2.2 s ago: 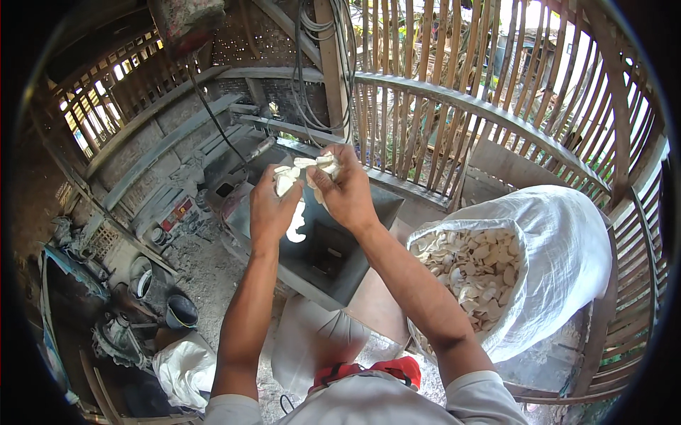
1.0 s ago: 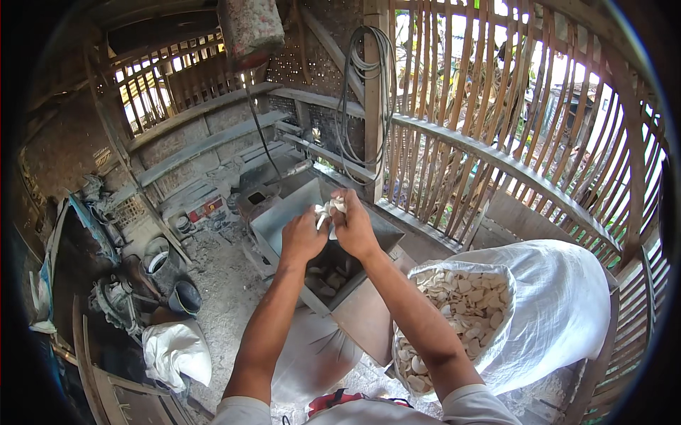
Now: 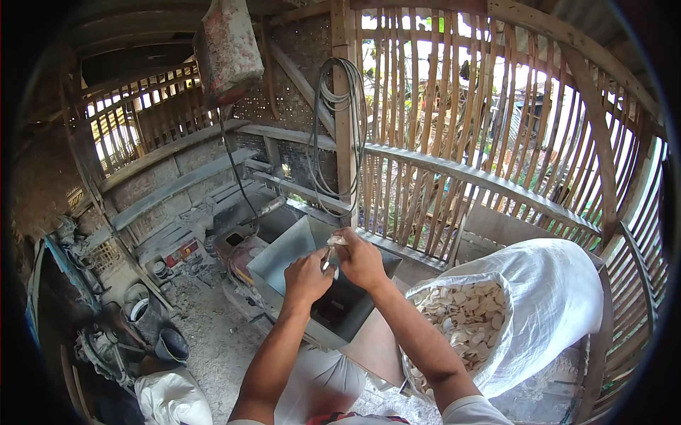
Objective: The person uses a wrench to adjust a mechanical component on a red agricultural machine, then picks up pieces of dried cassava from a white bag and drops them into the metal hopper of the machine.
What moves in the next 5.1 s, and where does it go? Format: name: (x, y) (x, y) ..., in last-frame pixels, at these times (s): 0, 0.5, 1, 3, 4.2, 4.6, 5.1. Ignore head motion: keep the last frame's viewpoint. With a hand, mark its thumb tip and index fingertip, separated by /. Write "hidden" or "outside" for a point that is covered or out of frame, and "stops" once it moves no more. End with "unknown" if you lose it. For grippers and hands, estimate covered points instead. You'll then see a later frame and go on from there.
handful of dried cassava chips: (333, 251) (333, 290) hidden hidden hidden hidden hidden
handful of dried cassava chips: hidden hidden hidden hidden (436, 317) (442, 308) (465, 282)
left hand: (332, 267)/(327, 253) (315, 267)/(304, 240) (242, 290)/(205, 206) unknown
right hand: (340, 250)/(338, 235) (340, 270)/(332, 256) (331, 277)/(330, 264) (443, 336)/(457, 308) (437, 341)/(446, 311) (440, 311)/(446, 300) (468, 282)/(469, 270)

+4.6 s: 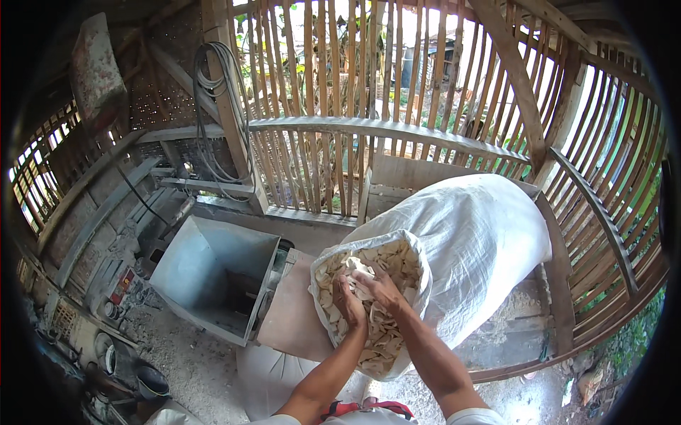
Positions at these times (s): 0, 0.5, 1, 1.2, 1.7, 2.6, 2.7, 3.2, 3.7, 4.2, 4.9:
handful of dried cassava chips: (356, 273) (362, 246) (208, 220) (205, 243) (202, 248) (203, 259) (204, 261) (220, 270) hidden hidden hidden
left hand: (343, 276)/(348, 268) (354, 251)/(347, 238) (193, 215)/(190, 204) (185, 235)/(187, 229) (189, 254)/(185, 251) (192, 258)/(188, 250) (194, 259)/(190, 251) (196, 263)/(191, 251) (258, 319)/(261, 314) (354, 289)/(322, 283) (350, 270)/(327, 267)
right hand: (353, 277)/(361, 263) (364, 246)/(366, 231) (206, 208)/(208, 192) (198, 235)/(200, 222) (201, 249)/(203, 226) (220, 255)/(208, 242) (222, 255)/(209, 242) (229, 258)/(207, 250) (353, 260)/(352, 260) (340, 249)/(344, 243) (332, 272)/(336, 262)

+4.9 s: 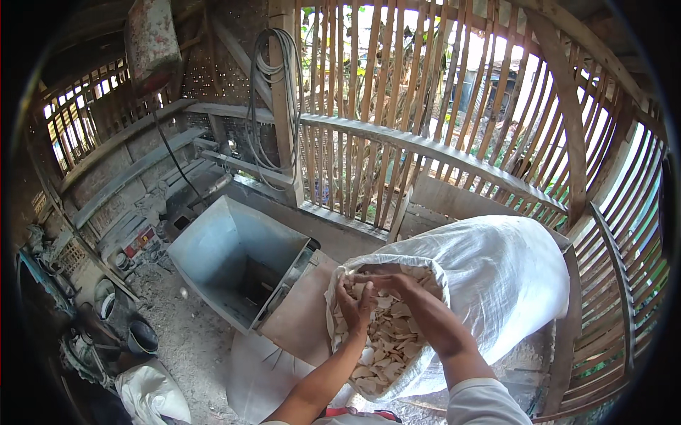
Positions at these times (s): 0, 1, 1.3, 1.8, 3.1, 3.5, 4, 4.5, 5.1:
handful of dried cassava chips: (360, 287) (374, 276) (389, 252) (238, 202) (230, 226) (231, 231) (220, 221) hidden hidden
left hand: (370, 283)/(347, 275) (368, 286)/(366, 276) (396, 266)/(391, 252) (236, 202)/(232, 195) (223, 229)/(210, 220) (226, 230)/(215, 222) (222, 232)/(218, 223) (205, 236)/(205, 232) (379, 388)/(363, 338)
right hand: (351, 281)/(357, 271) (371, 285)/(376, 265) (394, 262)/(397, 241) (237, 205)/(244, 190) (244, 238)/(247, 226) (238, 235)/(246, 222) (248, 240)/(239, 226) (293, 227)/(288, 217) (399, 375)/(397, 329)

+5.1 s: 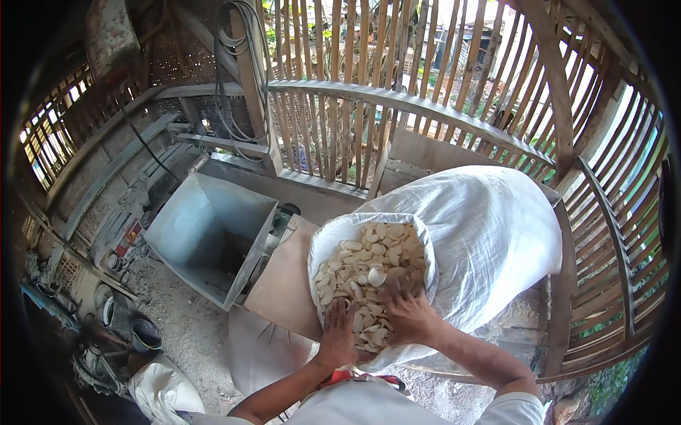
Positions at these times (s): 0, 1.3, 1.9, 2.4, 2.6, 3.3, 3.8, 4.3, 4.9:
handful of dried cassava chips: hidden (354, 269) (349, 261) (379, 248) (375, 224) (209, 205) (203, 204) stops
left hand: (374, 356)/(352, 304) (358, 283)/(340, 260) (346, 267)/(343, 259) (374, 247)/(368, 233) (367, 227)/(362, 211) (189, 191)/(189, 187) (186, 194)/(181, 192) (188, 198)/(181, 195) (188, 199)/(186, 195)
right hand: (393, 341)/(385, 292) (349, 272)/(362, 242) (349, 262)/(356, 246) (382, 243)/(379, 235) (380, 219)/(375, 216) (200, 196)/(202, 180) (204, 217)/(209, 193) (204, 217)/(210, 194) (205, 210)/(212, 191)

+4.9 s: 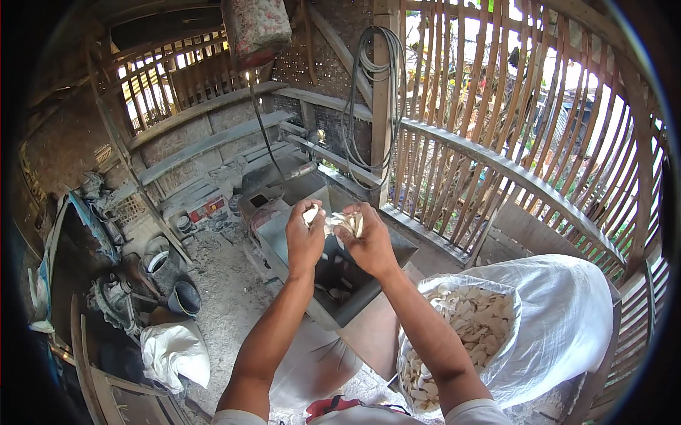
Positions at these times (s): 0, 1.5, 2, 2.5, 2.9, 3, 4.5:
left hand: (322, 211)/(319, 205) (328, 212)/(326, 205) (404, 347)/(407, 340) (403, 306)/(405, 298) (412, 329)/(413, 309) (427, 347)/(420, 321) (433, 323)/(415, 306)
right hand: (339, 228)/(351, 213) (341, 226)/(347, 216) (462, 301)/(464, 299) (456, 316)/(460, 306) (451, 300)/(459, 290) (435, 295)/(445, 287) (431, 318)/(429, 313)

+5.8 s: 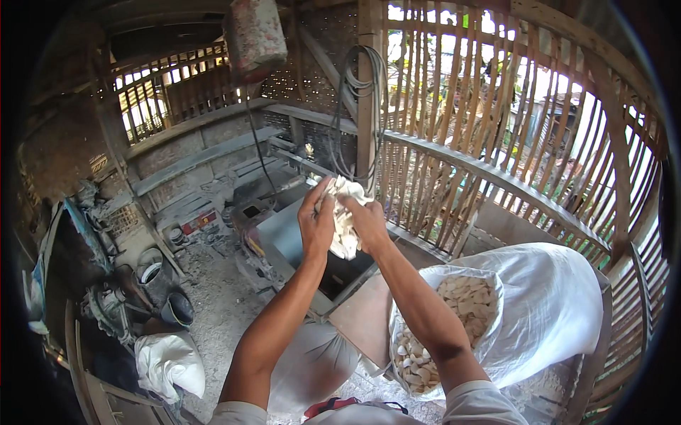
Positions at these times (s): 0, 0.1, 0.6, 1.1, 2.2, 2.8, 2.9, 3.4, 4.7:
handful of dried cassava chips: (345, 212) (343, 215) (329, 213) (327, 215) (314, 216) hidden hidden hidden hidden
left hand: (335, 198)/(333, 178) (328, 200)/(327, 185) (319, 205)/(318, 211) (312, 210)/(307, 210) (321, 217)/(318, 210) (325, 216)/(324, 210) (323, 214)/(324, 208) (410, 360)/(412, 349) (431, 368)/(415, 317)
right hand: (346, 196)/(343, 196) (338, 206)/(339, 199) (328, 220)/(334, 208) (329, 223)/(335, 205) (344, 232)/(334, 220) (355, 216)/(350, 210) (371, 219)/(367, 212) (437, 392)/(442, 365) (441, 374)/(456, 331)

